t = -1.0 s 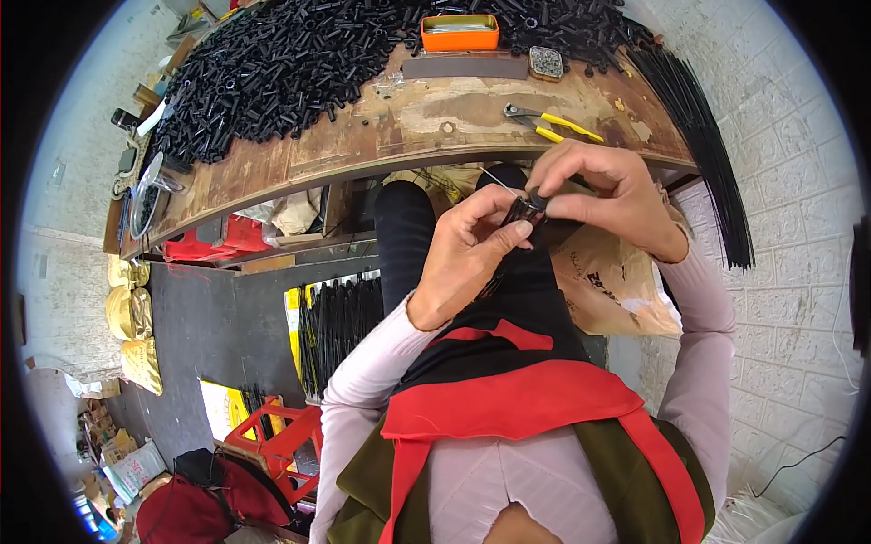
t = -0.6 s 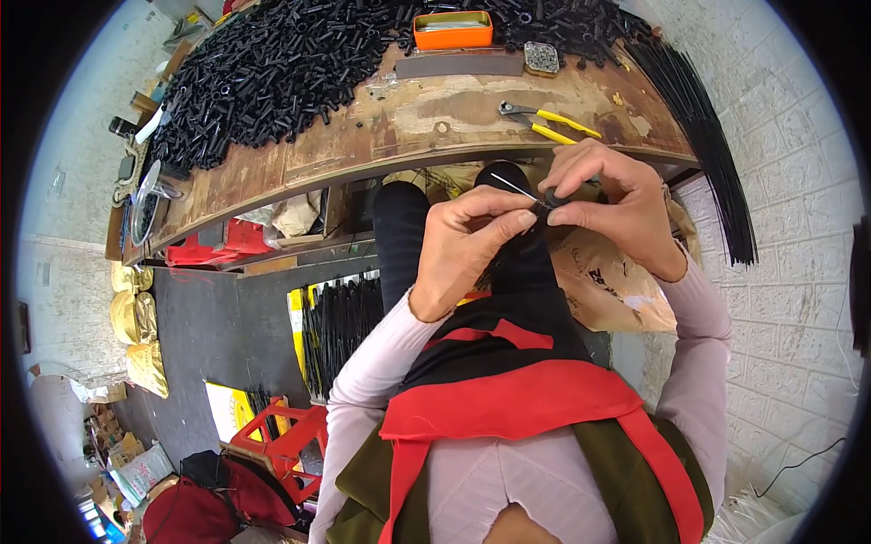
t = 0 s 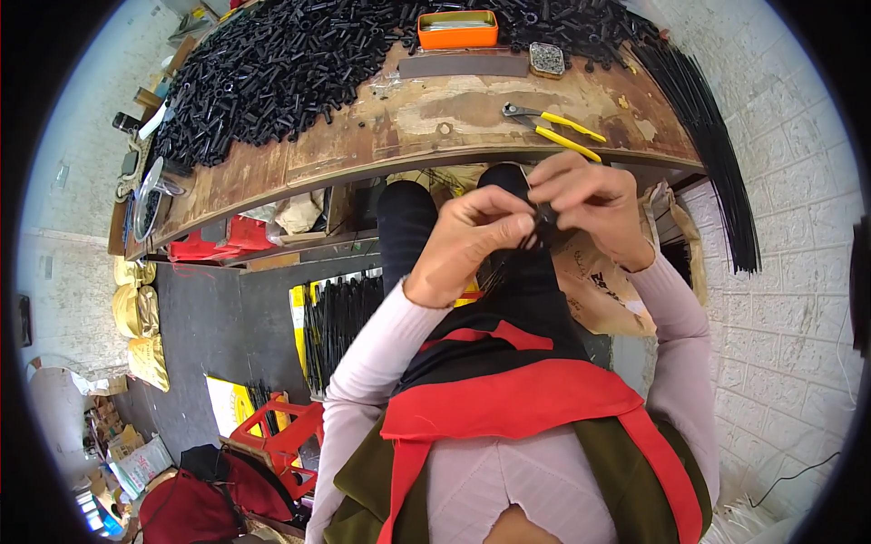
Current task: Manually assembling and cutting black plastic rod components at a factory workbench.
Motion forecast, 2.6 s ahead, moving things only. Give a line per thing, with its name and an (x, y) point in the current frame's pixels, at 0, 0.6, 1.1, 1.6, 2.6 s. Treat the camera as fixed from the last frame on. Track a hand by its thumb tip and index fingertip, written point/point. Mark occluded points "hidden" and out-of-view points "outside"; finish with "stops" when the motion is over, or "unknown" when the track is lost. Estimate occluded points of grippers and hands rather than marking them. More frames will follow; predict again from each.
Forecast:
black rod bundle with round plastic hub and wire: (540, 223) (431, 202) (425, 201) (419, 186) (433, 204)
yellow-handled cutting pliers: (547, 124) (547, 124) (547, 124) (547, 124) (503, 186)
left hand: (526, 224)/(529, 215) (442, 210)/(405, 170) (415, 188)/(418, 160) (424, 183)/(421, 158) (451, 204)/(453, 208)
right hand: (552, 231)/(556, 208) (456, 247)/(452, 243) (437, 238)/(439, 234) (439, 232)/(443, 226) (526, 191)/(496, 156)

